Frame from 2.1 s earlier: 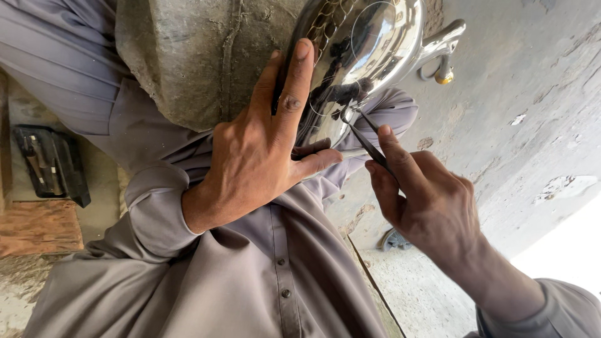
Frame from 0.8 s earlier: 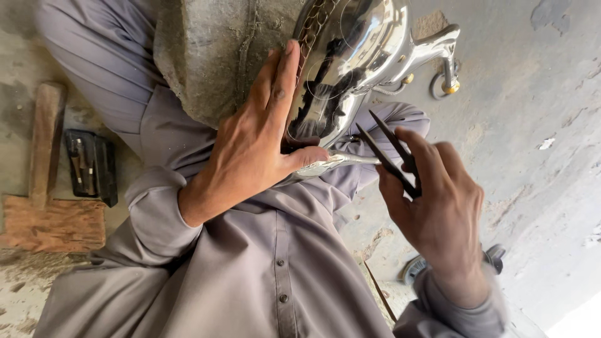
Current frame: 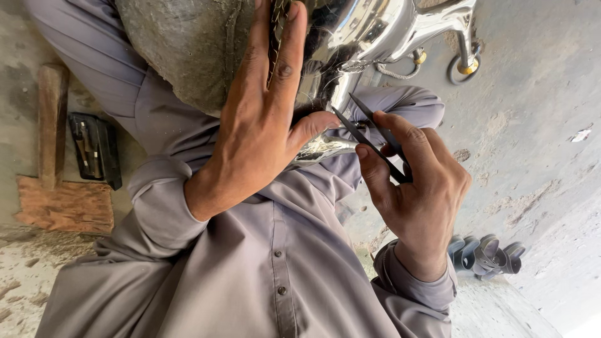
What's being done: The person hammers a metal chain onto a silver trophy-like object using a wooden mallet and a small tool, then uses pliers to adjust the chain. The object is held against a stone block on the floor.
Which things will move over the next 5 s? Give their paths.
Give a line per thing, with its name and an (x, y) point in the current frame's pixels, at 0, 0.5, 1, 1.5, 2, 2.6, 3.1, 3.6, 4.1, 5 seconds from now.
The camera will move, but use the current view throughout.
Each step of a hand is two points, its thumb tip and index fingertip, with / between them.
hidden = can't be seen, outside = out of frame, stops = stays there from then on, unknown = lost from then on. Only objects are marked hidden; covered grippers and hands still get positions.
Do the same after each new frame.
shiny silver animal figurine: (343, 49) (339, 46) (339, 46) (344, 38) (350, 38) (351, 36) (352, 39) (353, 41) stops
black metal divider compass: (377, 143) (377, 143) (375, 142) (358, 118) (353, 124) (381, 137) (385, 142) (381, 137) (384, 133) (383, 139)
left hand: (332, 126)/(288, 29) (335, 135)/(291, 32) (340, 135)/(297, 25) (333, 153)/(302, 34) (335, 163)/(313, 49) (358, 121)/(323, 34) (338, 130)/(308, 48) (339, 129)/(308, 46) (334, 124)/(308, 52) (333, 128)/(307, 52)
right hand: (360, 143)/(383, 115) (354, 147)/(377, 118) (352, 146)/(376, 117) (358, 140)/(372, 116) (353, 161)/(362, 131) (393, 158)/(398, 127) (392, 150)/(400, 123) (390, 144)/(394, 119) (396, 144)/(398, 116) (389, 146)/(395, 121)

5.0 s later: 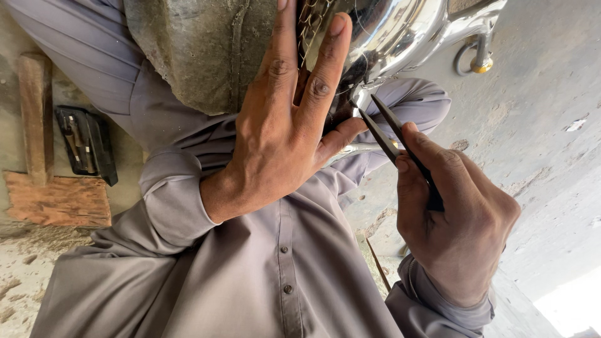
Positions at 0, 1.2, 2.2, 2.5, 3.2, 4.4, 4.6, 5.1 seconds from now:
shiny silver animal figurine: (374, 42) (369, 41) (368, 38) (369, 38) (384, 39) (352, 69) (338, 67) (339, 60)
black metal divider compass: (399, 146) (386, 155) (398, 137) (401, 138) (405, 144) (411, 128) (388, 157) (364, 167)
left hand: (343, 128)/(325, 55) (345, 157)/(342, 47) (346, 156)/(311, 18) (346, 156)/(327, 8) (354, 156)/(337, 22) (320, 112)/(286, 5) (315, 125)/(271, 51) (332, 138)/(294, 69)
right hand: (406, 153)/(413, 127) (393, 164)/(378, 153) (402, 163)/(383, 135) (414, 150)/(378, 134) (393, 161)/(401, 123) (413, 141)/(421, 103) (398, 169)/(413, 143) (353, 173)/(382, 162)

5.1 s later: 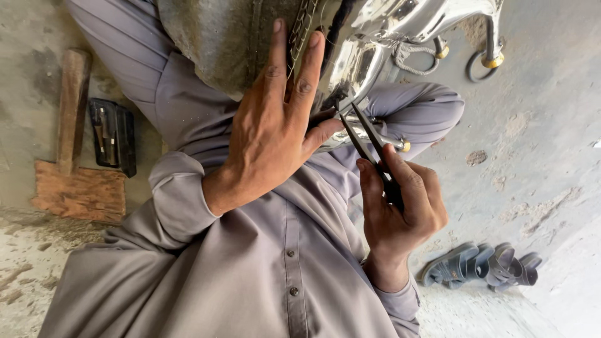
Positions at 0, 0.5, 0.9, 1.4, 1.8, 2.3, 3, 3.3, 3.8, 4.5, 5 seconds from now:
shiny silver animal figurine: (352, 45) (352, 44) (351, 42) (346, 47) (344, 51) (346, 56) (351, 54) (355, 50) (365, 57) (364, 80) (352, 82)
black metal divider compass: (376, 155) (373, 153) (370, 156) (361, 154) (343, 140) (346, 154) (366, 157) (371, 155) (399, 149) (386, 173) (369, 139)
right hand: (365, 162)/(393, 148) (363, 161)/(390, 148) (360, 167)/(388, 153) (350, 164)/(383, 138) (341, 174)/(355, 140) (360, 180)/(342, 152) (370, 169)/(354, 149) (366, 169)/(345, 146) (391, 164)/(381, 134) (397, 159)/(365, 159) (369, 166)/(379, 134)

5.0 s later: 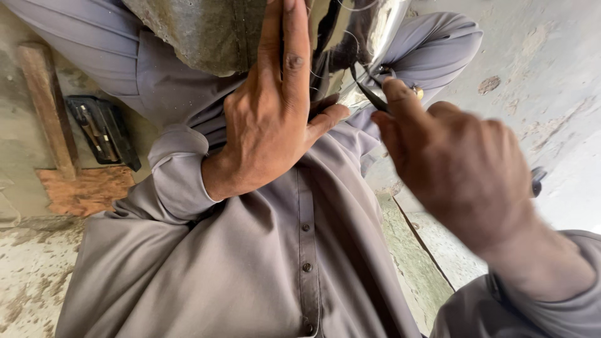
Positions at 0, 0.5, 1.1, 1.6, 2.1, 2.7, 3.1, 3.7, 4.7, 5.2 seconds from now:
shiny silver animal figurine: (352, 30) (342, 35) (339, 27) (347, 21) (347, 15) (346, 14) (355, 12) (372, 2) (359, 11) (352, 12)
black metal divider compass: (377, 97) (417, 102) (383, 66) (371, 56) (394, 61) (383, 54) (390, 54) (395, 76) (380, 75) (415, 93)
left hand: (344, 119)/(289, 9) (326, 101)/(301, 21) (312, 73)/(278, 1) (310, 76)/(277, 6) (319, 78)/(289, 9) (327, 77)/(294, 6) (331, 78)/(299, 11) (334, 84)/(301, 16) (338, 114)/(299, 5) (207, 63)/(181, 18)
right hand: (382, 128)/(389, 88) (394, 110)/(433, 70) (384, 84)/(405, 61) (387, 78)/(386, 66) (399, 68)/(386, 61) (401, 74)/(400, 58) (405, 66)/(398, 57) (386, 84)/(405, 45) (386, 86)/(383, 77) (401, 87)/(419, 80)

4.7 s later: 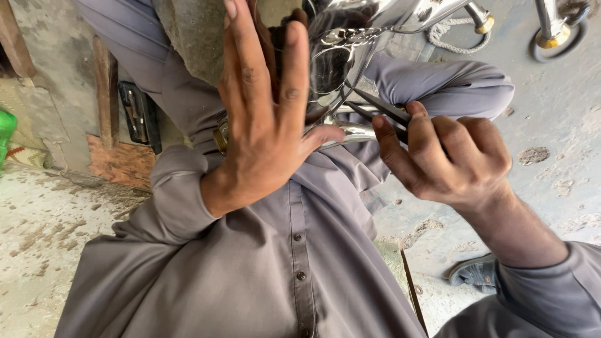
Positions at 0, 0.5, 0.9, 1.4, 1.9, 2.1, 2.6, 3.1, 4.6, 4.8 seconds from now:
shiny silver animal figurine: (333, 49) (298, 48) (298, 48) outside outside outside outside outside outside outside
black metal divider compass: (387, 115) (426, 140) (446, 154) (525, 101) (565, 1) outside outside (420, 21) outside (464, 62)
left hand: (339, 144)/(293, 37) (216, 74)/(200, 35) (242, 89)/(236, 48) outside (425, 18)/outside (418, 16)/outside (424, 16)/outside (430, 43)/outside (447, 74)/outside (449, 77)/outside
right hand: (392, 127)/(388, 117) (413, 131)/(432, 127) (431, 151)/(457, 142) (490, 104)/(552, 82) (505, 25)/outside (500, 7)/outside outside (485, 63)/(447, 30) (496, 51)/outside (482, 103)/(469, 98)

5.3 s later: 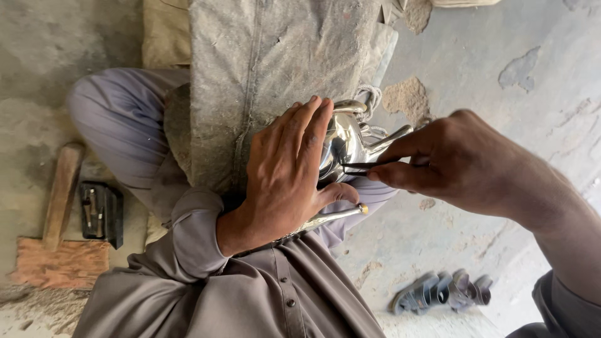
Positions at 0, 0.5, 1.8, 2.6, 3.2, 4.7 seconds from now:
shiny silver animal figurine: (338, 155) (325, 157) (329, 153) (329, 154) (310, 165) (320, 154)
black metal divider compass: (374, 169) (386, 167) (386, 177) (375, 163) (401, 175) (363, 206)
left hand: (358, 205)/(322, 108) (351, 182)/(317, 95) (350, 177)/(327, 109) (348, 184)/(325, 112) (290, 147)/(273, 104) (335, 180)/(296, 119)
right hand: (372, 171)/(368, 169) (402, 179)/(387, 163) (382, 195)/(378, 163) (392, 181)/(378, 160) (390, 188)/(409, 162) (354, 209)/(371, 192)

